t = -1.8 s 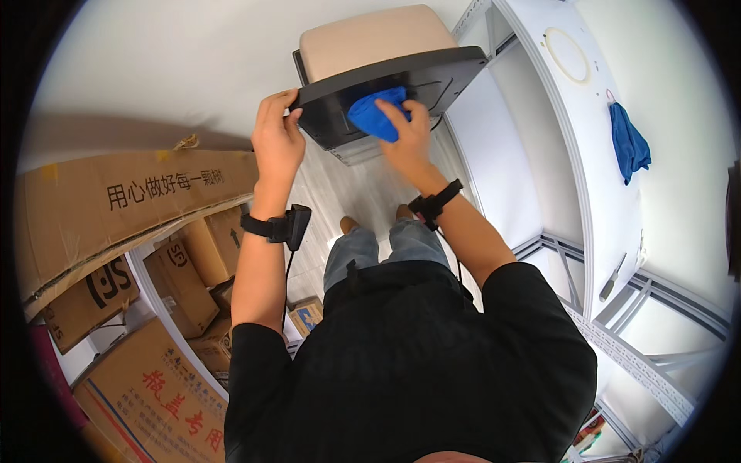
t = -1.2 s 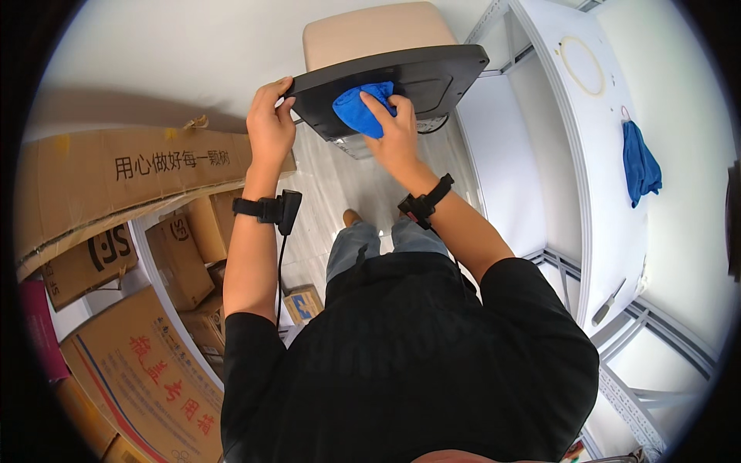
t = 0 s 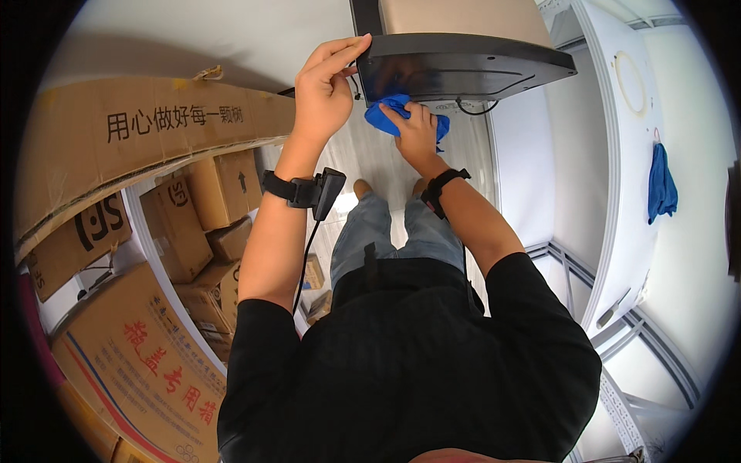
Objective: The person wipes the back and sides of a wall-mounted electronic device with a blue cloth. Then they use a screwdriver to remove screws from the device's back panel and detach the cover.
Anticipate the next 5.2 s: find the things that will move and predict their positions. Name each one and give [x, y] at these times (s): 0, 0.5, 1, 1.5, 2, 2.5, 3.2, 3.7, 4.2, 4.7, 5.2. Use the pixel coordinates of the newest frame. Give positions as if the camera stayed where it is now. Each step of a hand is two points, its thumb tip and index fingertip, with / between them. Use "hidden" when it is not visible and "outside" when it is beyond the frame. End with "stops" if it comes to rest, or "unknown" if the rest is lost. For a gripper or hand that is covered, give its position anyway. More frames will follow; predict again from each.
blue microfiber cloth: [399, 117] [405, 119] [401, 110] [402, 97] [472, 97] [426, 100] [496, 89] [430, 61] [402, 80] [460, 96] [504, 72]
left hand: [335, 73]/[370, 38] [360, 113]/[356, 80] [364, 107]/[359, 88] [369, 95]/[358, 68] [358, 91]/[350, 66] [353, 89]/[339, 71] [405, 97]/[410, 82] [399, 101]/[409, 87] stops
right hand: [403, 128]/[382, 107] [409, 129]/[396, 106] [405, 125]/[400, 102] [408, 106]/[403, 98] [475, 102]/[486, 90] [432, 108]/[428, 97] [499, 97]/[508, 89] [439, 64]/[438, 61] [413, 79]/[404, 83] [476, 106]/[469, 97] [510, 73]/[526, 70]

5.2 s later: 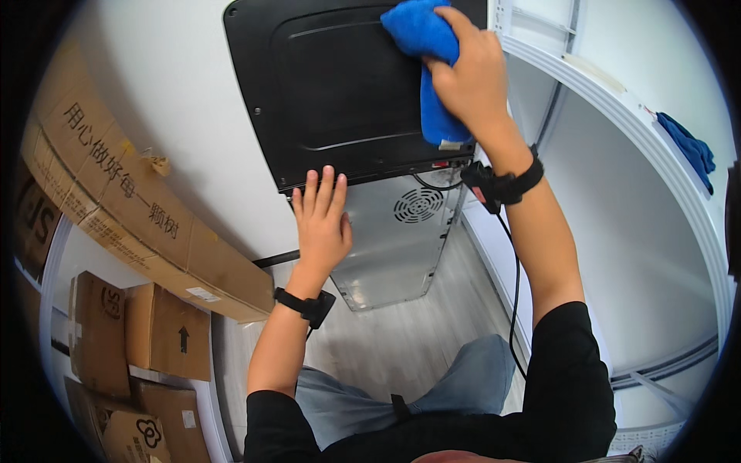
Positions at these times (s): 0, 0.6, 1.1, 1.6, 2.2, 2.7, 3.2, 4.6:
blue microfiber cloth: [428, 49] [317, 164] [357, 183] [383, 201] [379, 200] [406, 205] [432, 197] [449, 228]
left hand: [338, 216]/[343, 177] [342, 231]/[342, 207] [300, 226]/[285, 192] [291, 221]/[292, 187] [285, 223]/[290, 188] [335, 213]/[337, 188] [403, 201]/[413, 176] [346, 259]/[345, 237]
right hand: [441, 55]/[440, 12] [319, 183]/[307, 158] [372, 196]/[350, 177] [383, 218]/[380, 188] [380, 220]/[382, 185] [412, 220]/[406, 192] [431, 206]/[423, 188] [454, 244]/[447, 221]

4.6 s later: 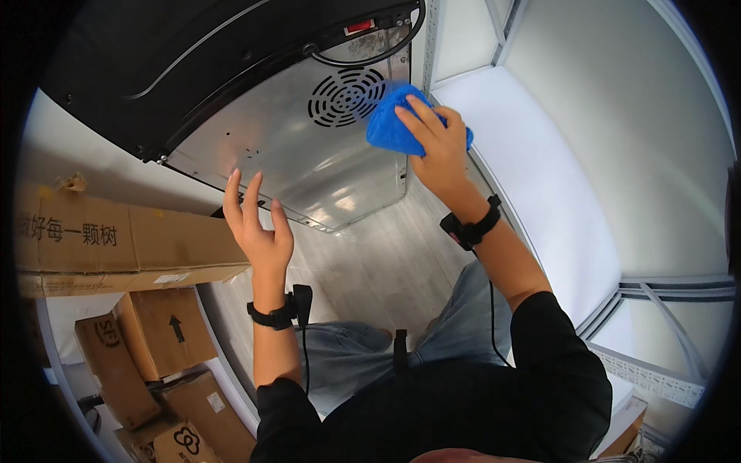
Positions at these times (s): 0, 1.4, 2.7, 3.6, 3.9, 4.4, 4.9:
blue microfiber cloth: [405, 122] [398, 137] [228, 194] [258, 146] [237, 180] [260, 202] [306, 199]
left hand: [271, 200]/[258, 174] [272, 220]/[258, 197] [262, 232]/[226, 196] [261, 221]/[231, 186] [261, 231]/[229, 191] [250, 246]/[224, 190] [258, 213]/[249, 195]
right hand: [418, 141]/[399, 112] [413, 153]/[403, 129] [250, 198]/[214, 194] [292, 157]/[249, 124] [268, 186]/[227, 173] [279, 208]/[245, 205] [321, 209]/[294, 197]

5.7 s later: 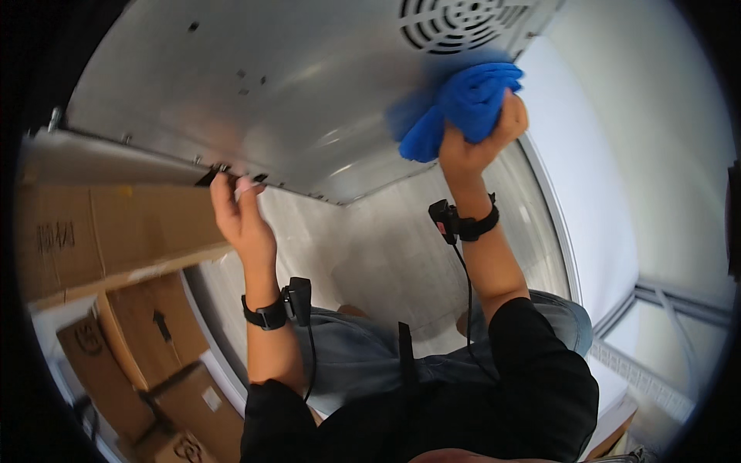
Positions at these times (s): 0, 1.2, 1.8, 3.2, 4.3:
blue microfiber cloth: [465, 106] [451, 128] [373, 153] [336, 187] [355, 189]
left hand: [243, 180]/[238, 166] [277, 182]/[253, 183] [307, 202]/[289, 211] [292, 213]/[293, 201] [314, 191]/[303, 191]
right hand: [460, 111]/[503, 89] [441, 127]/[480, 109] [375, 165]/[374, 152] [344, 192]/[326, 188] [364, 193]/[351, 181]

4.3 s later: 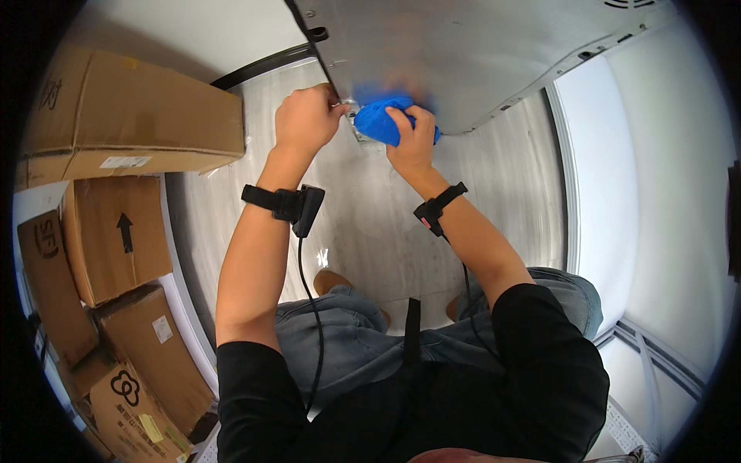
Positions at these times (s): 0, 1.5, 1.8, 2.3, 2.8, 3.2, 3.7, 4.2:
blue microfiber cloth: [388, 120] [477, 108] [470, 111] [371, 128] [421, 138] [396, 140] [422, 90] [516, 74]
left hand: [344, 107]/[332, 105] [376, 130]/[370, 106] [359, 128]/[358, 111] [349, 138]/[347, 116] [346, 140]/[343, 116] [345, 139]/[344, 117] [356, 121]/[355, 119] [306, 55]/[293, 46]
right hand: [393, 130]/[388, 108] [473, 115]/[502, 100] [462, 111]/[501, 101] [366, 138]/[392, 117] [428, 134]/[459, 126] [407, 131]/[438, 130] [408, 89]/[461, 67] [502, 78]/[552, 59]

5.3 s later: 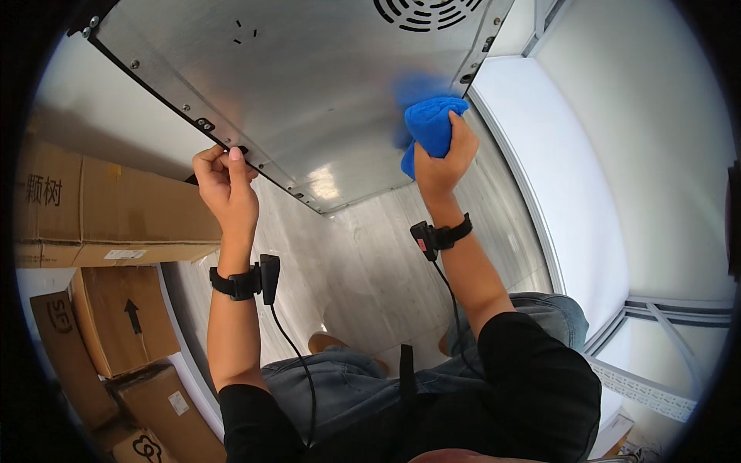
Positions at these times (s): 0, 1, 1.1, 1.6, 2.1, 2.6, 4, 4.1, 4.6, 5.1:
blue microfiber cloth: [431, 130] [349, 118] [408, 91] [232, 40] outside outside [333, 174] [348, 149] [410, 82] [441, 59]
left hand: [236, 150]/[226, 147] [240, 133]/[227, 145] [243, 135]/[222, 140] [223, 127]/[211, 133] [233, 124]/[198, 85] [213, 123]/[185, 86] [268, 141]/[276, 124] [278, 148]/[283, 126] [293, 153]/[298, 118] [295, 155]/[300, 119]
right hand: [425, 135]/[449, 112] [361, 127]/[367, 84] [403, 97]/[442, 50] [272, 79]/outside [317, 14]/outside outside [344, 178]/[319, 170] [361, 161]/[345, 137] [405, 91]/[456, 41] [437, 70]/[486, 16]

